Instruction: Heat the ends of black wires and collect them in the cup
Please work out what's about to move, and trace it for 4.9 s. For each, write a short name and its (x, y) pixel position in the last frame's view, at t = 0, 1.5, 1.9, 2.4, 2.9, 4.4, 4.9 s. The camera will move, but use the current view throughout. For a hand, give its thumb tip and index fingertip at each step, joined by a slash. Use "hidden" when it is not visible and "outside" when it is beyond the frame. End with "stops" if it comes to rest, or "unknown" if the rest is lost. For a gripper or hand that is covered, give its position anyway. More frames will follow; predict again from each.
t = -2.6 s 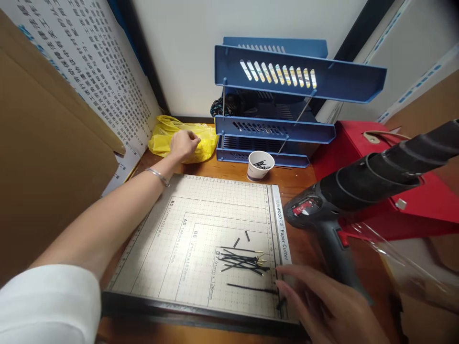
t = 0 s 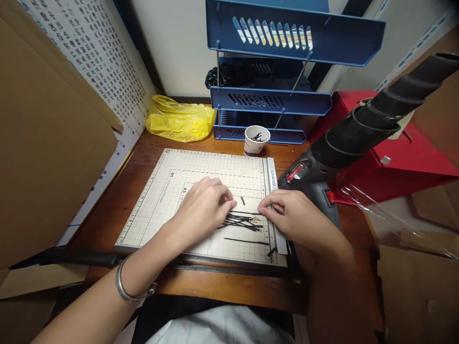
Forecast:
short black sleeve: (242, 201) (242, 201) (242, 201) (242, 201) hidden (250, 210) hidden
left hand: (234, 200)/(232, 204) (240, 219)/(240, 225) (235, 216)/(233, 221) (238, 201)/(236, 206) (243, 206)/(241, 210) (245, 206)/(244, 212) (246, 206)/(245, 211)
right hand: (263, 207)/(259, 214) (262, 222)/(256, 230) (267, 218)/(261, 226) (264, 216)/(261, 223) (267, 221)/(261, 229) (261, 208)/(259, 215) (258, 208)/(256, 215)

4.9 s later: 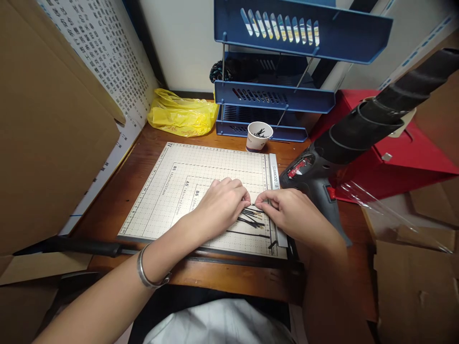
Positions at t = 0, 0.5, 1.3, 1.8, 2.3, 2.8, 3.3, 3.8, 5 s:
right hand: (260, 203)/(257, 209) (259, 203)/(257, 209) (259, 204)/(256, 208) (264, 201)/(260, 204) (269, 213)/(265, 220) (273, 212)/(269, 219) (270, 210)/(266, 216) (273, 210)/(269, 216) (265, 210)/(263, 218)

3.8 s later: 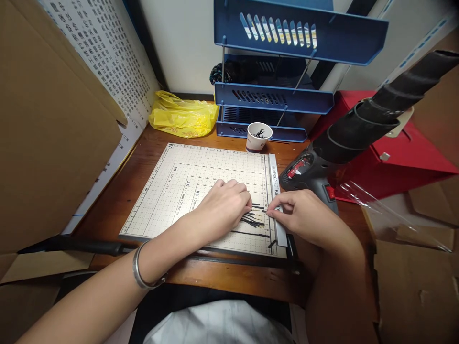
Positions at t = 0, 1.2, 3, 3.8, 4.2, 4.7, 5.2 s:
left hand: (248, 205)/(246, 211) (250, 205)/(248, 211) (245, 220)/(242, 224) (244, 222)/(240, 226) (249, 212)/(244, 217) (249, 210)/(245, 217) (252, 212)/(248, 217)

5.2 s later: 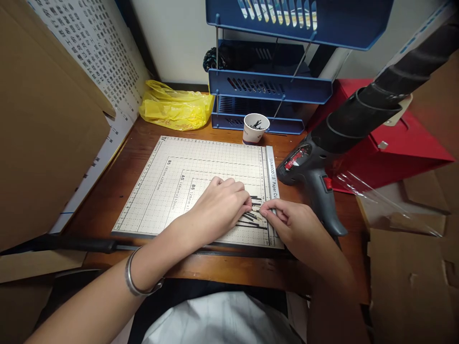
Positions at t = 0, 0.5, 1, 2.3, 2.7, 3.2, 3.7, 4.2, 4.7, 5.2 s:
bunch of black wires: (250, 212) (250, 214) (249, 213) (251, 216) (248, 211) (247, 211) (250, 211) (248, 211) (241, 213) (239, 211)
left hand: (249, 204)/(245, 210) (251, 205)/(247, 211) (249, 201)/(247, 205) (258, 204)/(254, 206) (244, 209)/(240, 214) (241, 215)/(238, 218) (244, 214)/(241, 220) (240, 212)/(243, 210) (236, 215)/(244, 212) (160, 118)/(152, 119)
right hand: (263, 210)/(261, 217) (260, 213)/(257, 218) (264, 207)/(262, 210) (266, 209)/(262, 213) (267, 219)/(262, 223) (264, 225)/(262, 225) (267, 219)/(265, 222) (263, 213)/(262, 220) (264, 213)/(265, 213) (291, 222)/(286, 209)

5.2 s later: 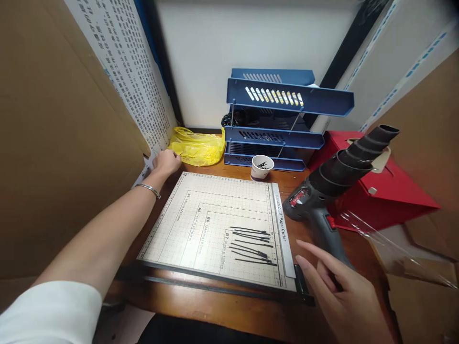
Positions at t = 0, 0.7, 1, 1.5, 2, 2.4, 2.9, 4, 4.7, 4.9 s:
bunch of black wires: (251, 246) (251, 246) (255, 245) (261, 241) (259, 242) (261, 242) (270, 244) (260, 244) stops
thin black wire scrap: (176, 157) (187, 158) stops
left hand: (184, 157)/(178, 157) (216, 197)/(216, 189) (257, 269)/(256, 244) (279, 282)/(266, 238) (265, 283)/(260, 245) (273, 283)/(263, 242) (293, 275)/(271, 233) (297, 293)/(279, 252) (285, 303)/(278, 263) (288, 298)/(277, 258)
right hand: (301, 260)/(296, 246) (276, 259)/(275, 258) (275, 262)/(272, 263) (277, 257)/(276, 258) (273, 251)/(268, 255) (283, 252)/(279, 257) (292, 245)/(289, 248) (284, 243)/(282, 246) (282, 251)/(278, 251) (286, 249)/(283, 251)

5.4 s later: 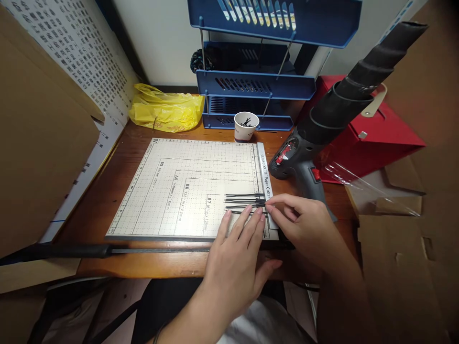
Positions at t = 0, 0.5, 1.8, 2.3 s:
bunch of black wires: (245, 204) (245, 203) (254, 204) (257, 204)
left hand: (280, 258)/(266, 217) (273, 255)/(265, 221) (276, 234)/(250, 196) (278, 236)/(251, 196)
right hand: (270, 206)/(268, 210) (264, 198)/(261, 197) stops

